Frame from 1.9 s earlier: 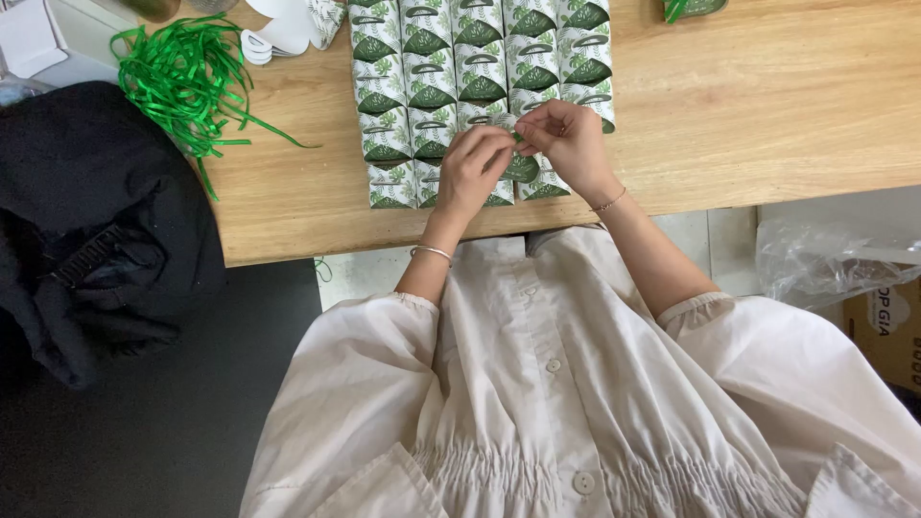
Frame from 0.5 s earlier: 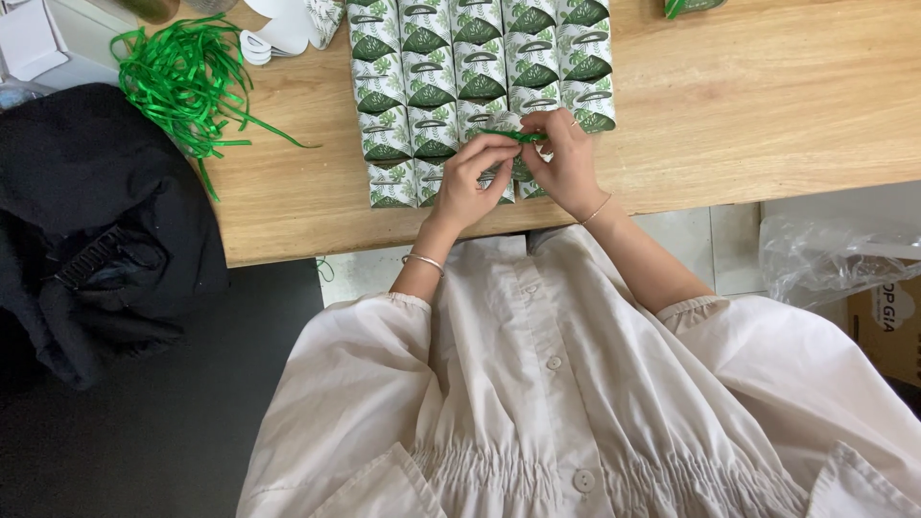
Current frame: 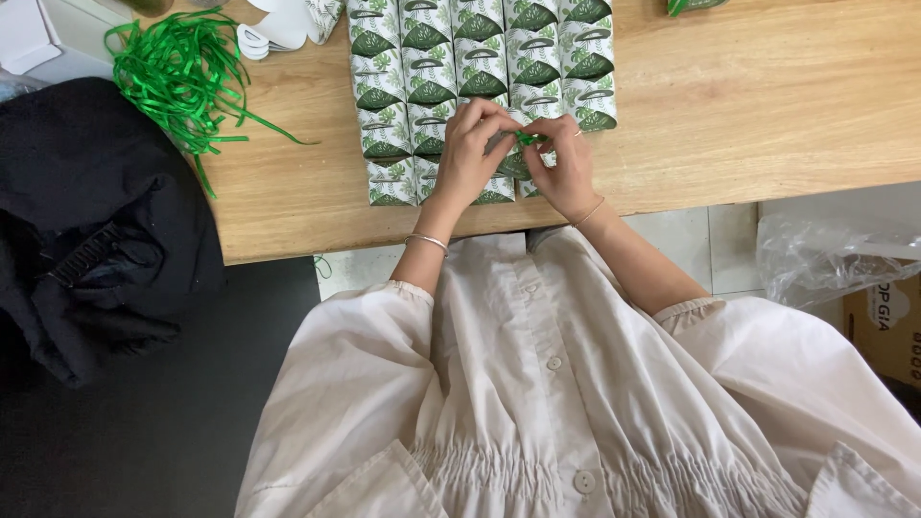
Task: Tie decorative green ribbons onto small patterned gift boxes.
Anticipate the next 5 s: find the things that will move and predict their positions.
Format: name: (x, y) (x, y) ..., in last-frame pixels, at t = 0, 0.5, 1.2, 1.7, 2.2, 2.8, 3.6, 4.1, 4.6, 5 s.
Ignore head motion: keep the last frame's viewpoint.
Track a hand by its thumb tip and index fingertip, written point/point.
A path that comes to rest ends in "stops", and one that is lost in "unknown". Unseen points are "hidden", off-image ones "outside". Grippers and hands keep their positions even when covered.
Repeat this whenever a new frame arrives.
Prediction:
left hand: (513, 139)/(514, 129) (526, 151)/(517, 126) (527, 142)/(513, 125) (519, 139)/(507, 117) (515, 136)/(494, 112) (515, 135)/(494, 107) (532, 155)/(507, 143) (517, 142)/(508, 140) (511, 139)/(501, 140) (505, 139)/(497, 139)
right hand: (529, 142)/(534, 126) (526, 144)/(535, 129) (526, 142)/(534, 131) (526, 148)/(534, 133) (544, 127)/(547, 120) (531, 123)/(525, 124) (528, 127)/(525, 130) (524, 127)/(524, 130) (530, 127)/(535, 134) (542, 145)/(547, 139)

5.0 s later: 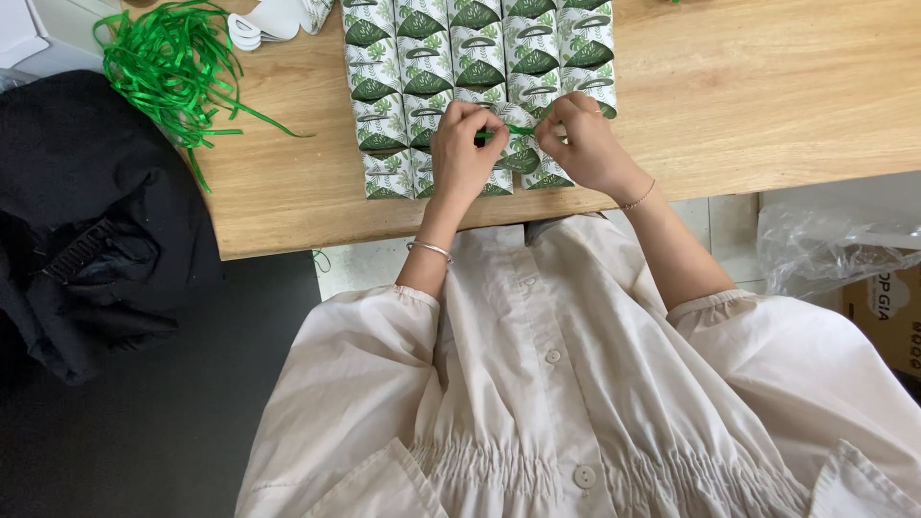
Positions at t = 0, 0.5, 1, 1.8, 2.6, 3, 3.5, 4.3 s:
left hand: (505, 130)/(496, 130) (497, 128)/(487, 130) (496, 128)/(485, 129) (505, 135)/(494, 126) (495, 128)/(493, 126) (495, 130)/(491, 125) (528, 146)/(517, 124) (501, 118)/(501, 93)
right hand: (543, 136)/(548, 130) (551, 145)/(559, 132) (552, 143)/(561, 131) (541, 138)/(547, 129) (545, 130)/(546, 137) (544, 132)/(547, 139) (538, 122)/(546, 133) (549, 134)/(562, 113)

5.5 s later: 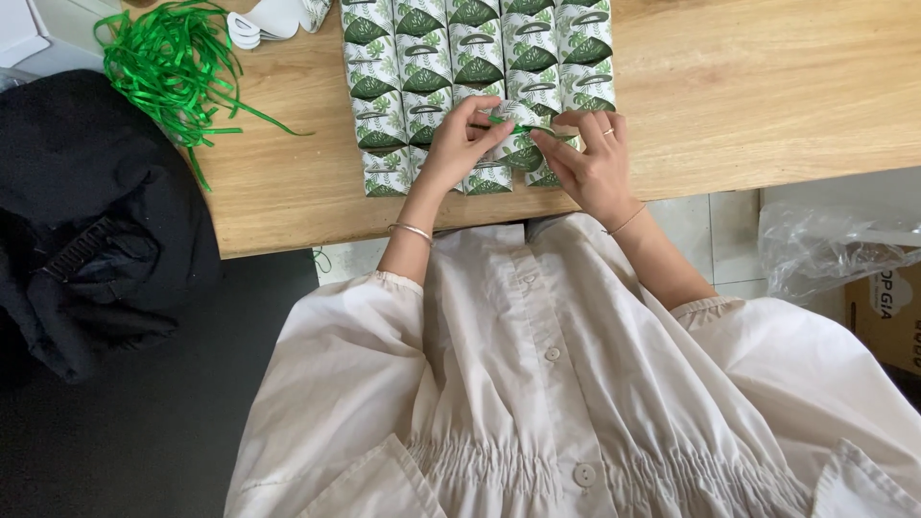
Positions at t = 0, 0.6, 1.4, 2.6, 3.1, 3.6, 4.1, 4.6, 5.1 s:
green and white patterned gift box: (515, 137) (519, 139) (519, 143) (528, 141) (612, 47) outside outside outside outside
green satin ribbon: (521, 128) (531, 134) (519, 134) (533, 132) (616, 28) outside outside outside outside
green satin ribbon: (265, 117) (265, 117) (265, 117) (265, 117) (265, 117) (265, 117) (265, 117) (265, 117) (276, 64)
left hand: (510, 128)/(501, 105) (520, 147)/(517, 141) (495, 159)/(503, 149) (489, 164)/(495, 152) (471, 176)/(474, 170) (465, 194)/(469, 190) (469, 193)/(472, 188) (429, 158)/(430, 147) (302, 61)/(283, 75)
right hand: (546, 152)/(533, 133) (530, 140)/(527, 116) (526, 140)/(527, 116) (561, 137)/(562, 128) (660, 10)/(659, 5) outside outside (625, 95)/(623, 92) (583, 167)/(576, 161)

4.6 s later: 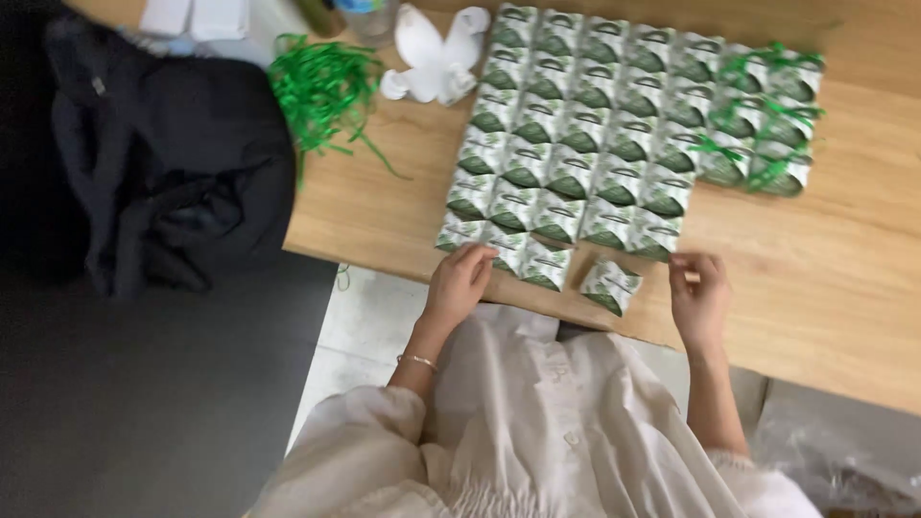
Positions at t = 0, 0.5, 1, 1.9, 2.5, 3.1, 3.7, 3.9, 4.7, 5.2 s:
green and white patterned gift box: (610, 285) (610, 285) (610, 285) (610, 285) (610, 285) (640, 327) (645, 338) (643, 339) (644, 338) (673, 361)
green satin ribbon: (377, 152) (386, 143) (395, 191) (649, 431) (664, 382) (662, 354) (655, 346) (648, 336) (644, 329) (647, 314)
left hand: (489, 262)/(493, 253) (405, 145)/(386, 150) (414, 205)/(414, 208) (616, 425)/(606, 420) (633, 358)/(620, 347) (636, 325)/(626, 318) (638, 311)/(646, 300) (633, 326)/(650, 319) (637, 309)/(627, 289) (644, 256)/(636, 250)
right hand: (677, 262)/(675, 258) (623, 310)/(617, 303) (587, 317)/(579, 308) (661, 428)/(656, 422) (666, 374)/(652, 378) (665, 360)/(657, 363) (645, 345)/(641, 350) (642, 338)/(635, 335) (639, 331)/(634, 331) (635, 340)/(630, 342)

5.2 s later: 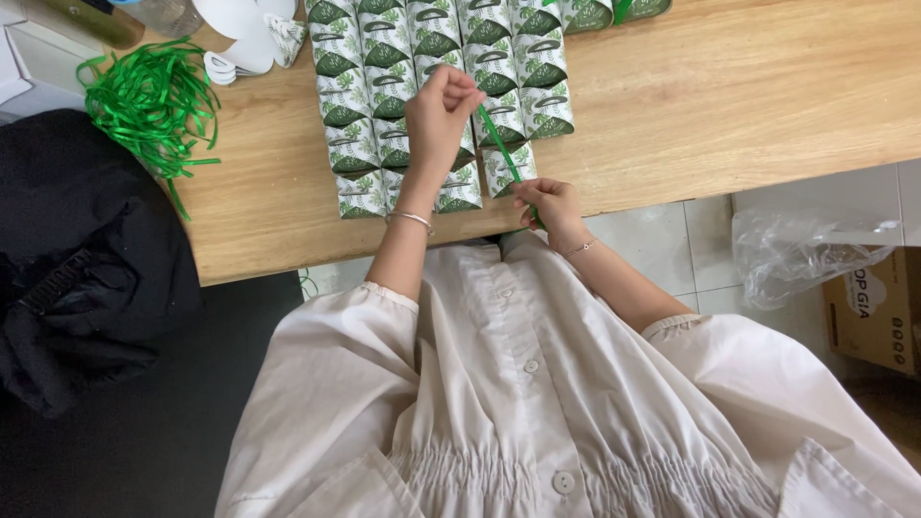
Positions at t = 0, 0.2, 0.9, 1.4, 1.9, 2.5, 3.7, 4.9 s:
green satin ribbon: (502, 147) (499, 138) (510, 133) (516, 134) (513, 124) (525, 112) (525, 130) (506, 162)
left hand: (482, 90)/(471, 86) (473, 56)/(456, 54) (519, 41)/(503, 36) (521, 47)/(506, 39) (533, 55)/(517, 44) (513, 121)/(501, 120) (522, 137)/(518, 118) (420, 149)/(414, 151)
right hand: (518, 185)/(517, 190) (524, 188)/(517, 194) (536, 149)/(520, 152) (533, 122)/(524, 114) (504, 115)/(515, 118) (521, 90)/(518, 109) (534, 131)/(533, 124) (596, 176)/(590, 179)

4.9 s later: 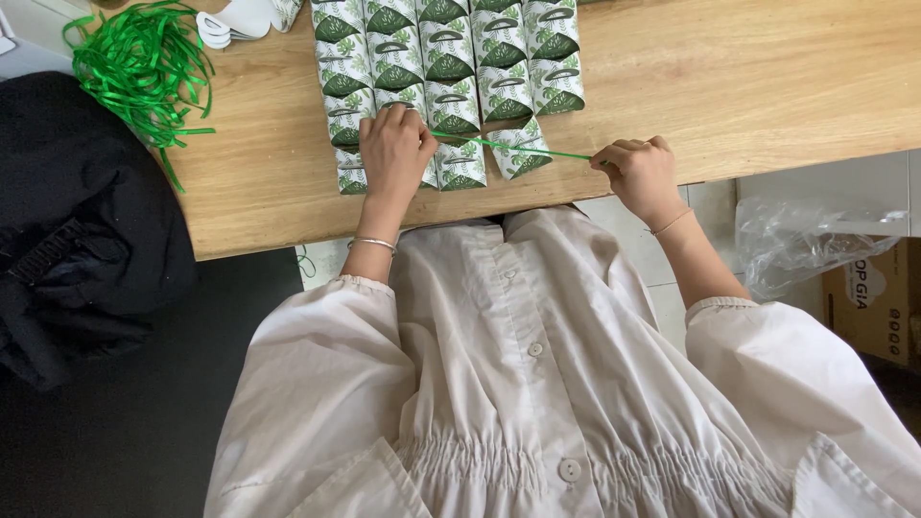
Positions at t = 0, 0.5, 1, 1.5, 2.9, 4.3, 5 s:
green and white patterned gift box: (518, 148) (523, 149) (523, 152) (525, 151) (524, 157) stops
green satin ribbon: (512, 147) (518, 150) (526, 157) (531, 157) (525, 169) (512, 164) (515, 161)
left hand: (424, 131)/(417, 133) (446, 196)/(429, 186) (498, 160)/(495, 159) (488, 148)/(491, 149) (514, 170)/(520, 161) (515, 172)/(513, 141) (519, 168)/(504, 166)
right hand: (603, 164)/(597, 167) (617, 183)/(583, 169) (538, 167)/(555, 162) (549, 162)/(556, 165) (535, 179)/(532, 171) (525, 163)/(519, 156) (519, 153)/(522, 151)

